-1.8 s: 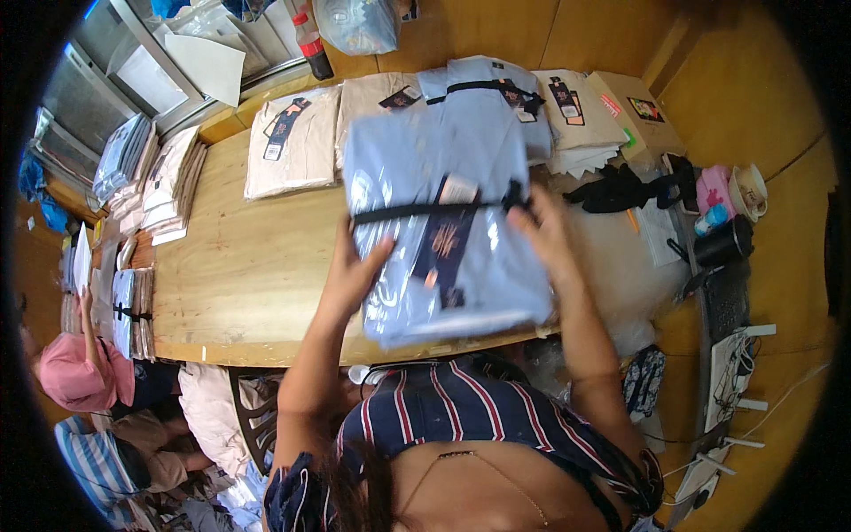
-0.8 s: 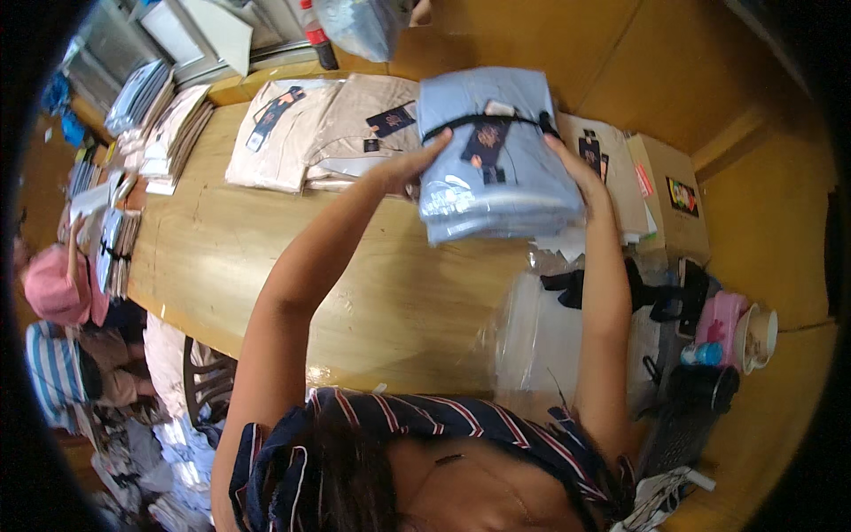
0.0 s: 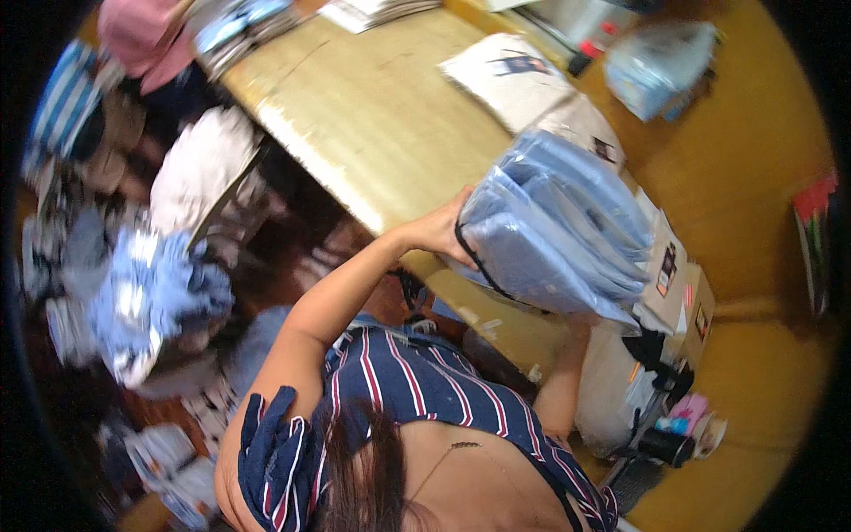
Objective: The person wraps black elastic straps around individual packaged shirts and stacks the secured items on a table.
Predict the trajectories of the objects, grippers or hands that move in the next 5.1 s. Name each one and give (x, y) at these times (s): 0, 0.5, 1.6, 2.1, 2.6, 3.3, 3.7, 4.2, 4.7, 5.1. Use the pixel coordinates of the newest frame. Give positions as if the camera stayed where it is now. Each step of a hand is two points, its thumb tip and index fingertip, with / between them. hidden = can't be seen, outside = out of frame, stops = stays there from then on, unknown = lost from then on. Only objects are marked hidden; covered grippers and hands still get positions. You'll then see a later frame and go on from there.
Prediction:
strapped bundle of blue shirts: (552, 226) (279, 274) (327, 192) (327, 192) hidden hidden hidden hidden hidden hidden
thick stack of packaged beige shirts: (379, 9) (379, 9) (379, 9) (379, 9) (379, 9) outside (405, 4) (383, 119) (437, 120) (447, 130)
left hand: (477, 272)/(494, 191) (265, 316)/(244, 287) (337, 266)/(325, 267) (300, 332)/(297, 320) (311, 156)/(326, 138) (271, 95)/(284, 81) (292, 52)/(297, 39) (354, 101)/(352, 88) (354, 132)/(397, 90) (360, 143)/(383, 130)
right hand: (587, 278)/(617, 245) (347, 307)/(354, 270) (353, 222)/(359, 204) (303, 301)/(281, 286) (437, 75)/(433, 76) (388, 4)/(413, 17) (408, 24)/(417, 31) (431, 147)/(440, 158) (426, 185)/(475, 179) (433, 191)/(479, 190)

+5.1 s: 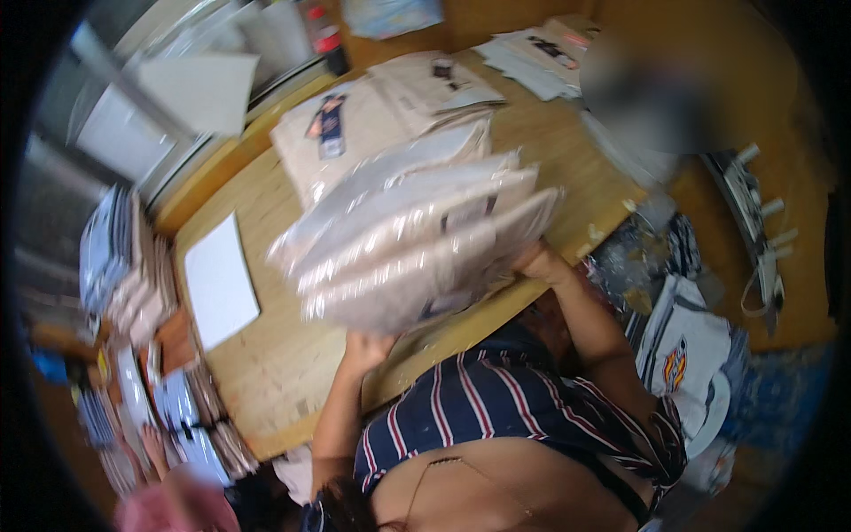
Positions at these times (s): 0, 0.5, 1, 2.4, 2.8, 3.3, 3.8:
thick stack of packaged beige shirts: (419, 239) (493, 212) (508, 228) (549, 222) stops
black elastic strap: hidden hidden (619, 106) (516, 180) (457, 161) (457, 286) (461, 255)
left hand: (401, 334)/(391, 307) (473, 277)/(453, 250) (494, 262)/(437, 232) (450, 219)/(447, 237) (404, 192)/(403, 196) (457, 300)/(456, 313) (464, 274)/(455, 249)
right hand: (490, 271)/(489, 223) (526, 210)/(530, 164) (610, 121)/(611, 110) (576, 138)/(569, 140) (502, 144)/(498, 149) (560, 199)/(559, 202) (573, 162)/(576, 179)

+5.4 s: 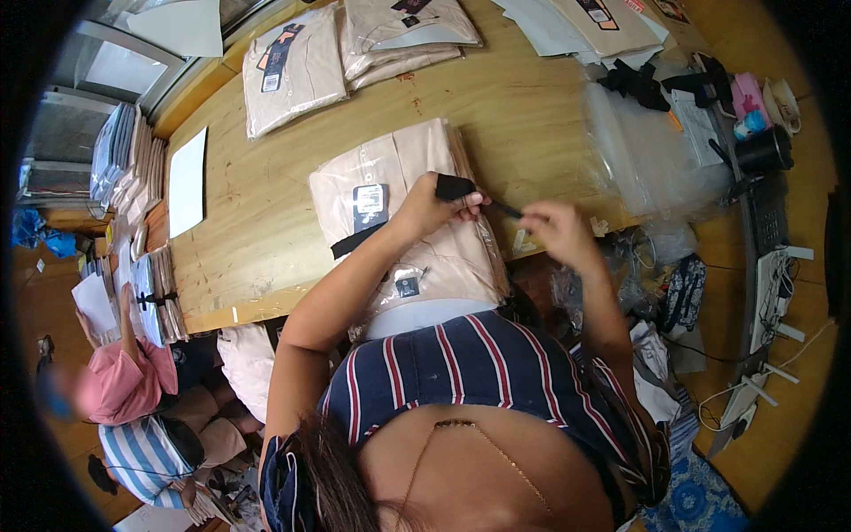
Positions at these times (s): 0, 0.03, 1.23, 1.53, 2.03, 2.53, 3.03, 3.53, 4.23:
black elastic strap: (459, 190) (455, 185) (453, 207) (456, 199) (417, 214) (456, 178) (477, 194) (473, 198) (495, 217)
left hand: (481, 203)/(480, 202) (479, 200)/(477, 200) (440, 218)/(446, 208) (438, 209)/(428, 206) (412, 211)/(405, 210) (471, 194)/(463, 183) (471, 197)/(466, 184) (465, 195)/(469, 198) (482, 230)/(492, 222)
right hand: (513, 230)/(514, 222) (507, 244)/(511, 236) (498, 178)/(496, 170) (503, 177)/(487, 172) (457, 211)/(465, 210) (451, 200)/(460, 203) (516, 204)/(501, 213) (486, 217)/(489, 205) (498, 206)/(489, 191)

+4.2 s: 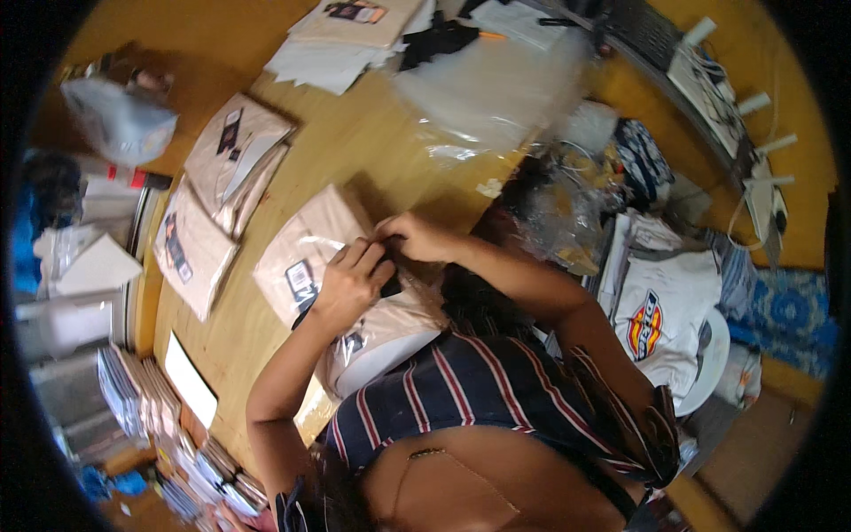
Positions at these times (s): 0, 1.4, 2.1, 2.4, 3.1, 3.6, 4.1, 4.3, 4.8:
thick stack of packaged beige shirts: (350, 286) (288, 273) (437, 401) (372, 343) hidden hidden hidden hidden hidden
stack of packaged beige shirts with two tags: (193, 249) (193, 249) (193, 249) (193, 249) (193, 249) (204, 269) (315, 357) (321, 357) (266, 344)
black elastic strap: (390, 259) (358, 314) (423, 409) (362, 348) hidden hidden hidden hidden hidden
left hand: (382, 280)/(386, 268) (346, 357)/(294, 359) (430, 430)/(439, 426) (386, 378)/(381, 389) (229, 306)/(249, 299) (219, 286)/(225, 279) (369, 417)/(376, 418) (319, 389)/(300, 400) (281, 386)/(267, 374)
right hand: (390, 247)/(375, 241) (377, 286)/(351, 270) (423, 383)/(433, 380) (382, 318)/(383, 302) (406, 325)/(379, 321) (405, 226)/(393, 225) (314, 314)/(295, 272) (316, 315)/(309, 274) (302, 325)/(267, 270)

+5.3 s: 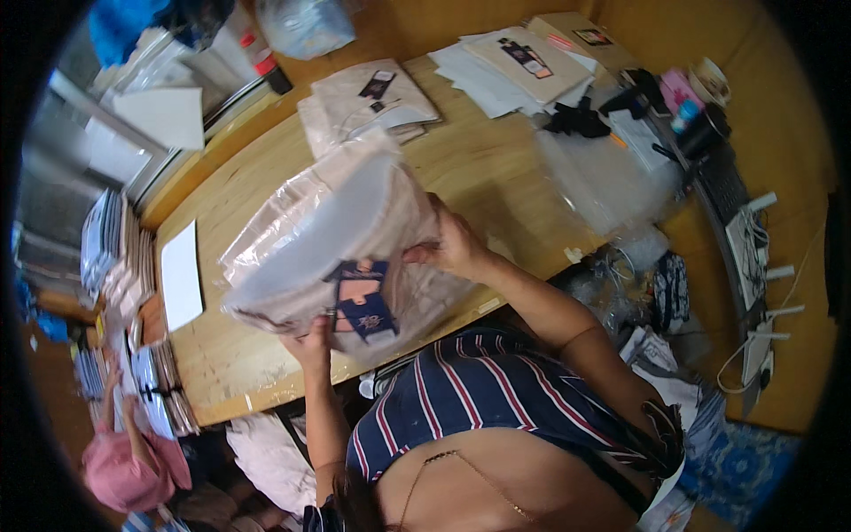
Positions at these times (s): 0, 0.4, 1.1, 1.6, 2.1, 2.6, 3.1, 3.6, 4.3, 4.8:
stack of packaged beige shirts with two tags: (343, 253) (409, 278) (391, 282) stops
black elastic strap: hidden (580, 119) (446, 298) (384, 192) (333, 303) (333, 318) (306, 317) (367, 305) (445, 273) (456, 276)
left hand: (321, 313)/(293, 296) (358, 277)/(343, 279) (365, 345)/(362, 339) (316, 224)/(327, 230) (341, 271)/(346, 280) (309, 351)/(320, 353) (245, 338)/(247, 326) (459, 275)/(451, 250) (453, 276)/(448, 276) (441, 288)/(444, 282)
right hand: (402, 258)/(414, 194) (581, 134)/(600, 120) (543, 262)/(529, 254) (454, 161)/(451, 165) (435, 190)/(430, 196) (518, 236)/(518, 241) (457, 237)/(454, 246) (470, 277)/(478, 282) (477, 327)/(476, 322) (458, 260)/(442, 254)

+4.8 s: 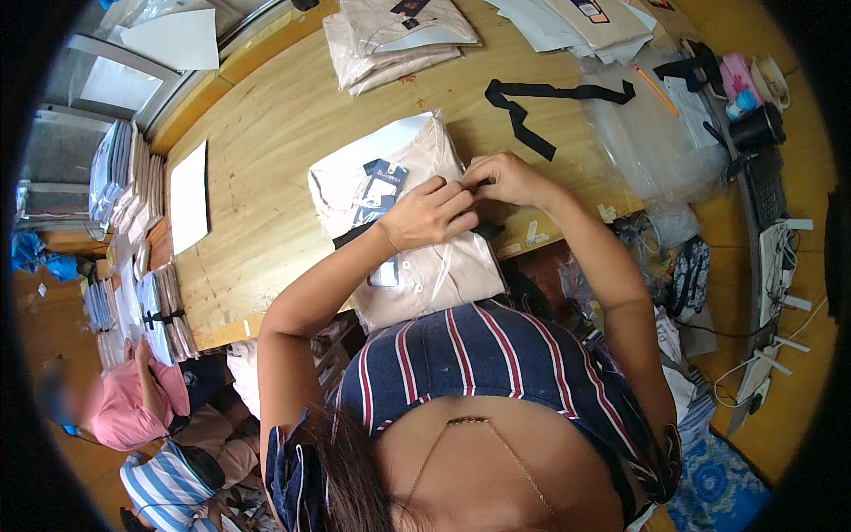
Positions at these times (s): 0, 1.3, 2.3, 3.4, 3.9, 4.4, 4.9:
stack of packaged beige shirts with two tags: (406, 223) (406, 223) (406, 223) (370, 386) hidden hidden hidden
stack of packaged beige shirts: (396, 40) (396, 40) (396, 40) (396, 40) (396, 40) (369, 37) (400, 148)
black elastic strap: (476, 213) (436, 189) (468, 191) (381, 372) hidden hidden hidden
left hand: (458, 224)/(462, 217) (474, 193)/(472, 198) (456, 218)/(458, 215) (393, 383)/(379, 391) (324, 375)/(313, 387) (315, 88)/(295, 94) (360, 195)/(335, 184)
right hand: (480, 195)/(463, 186) (476, 197)/(467, 172) (482, 177)/(478, 172) (349, 237)/(325, 241) (452, 80)/(447, 66) (409, 41)/(430, 24) (455, 177)/(478, 145)

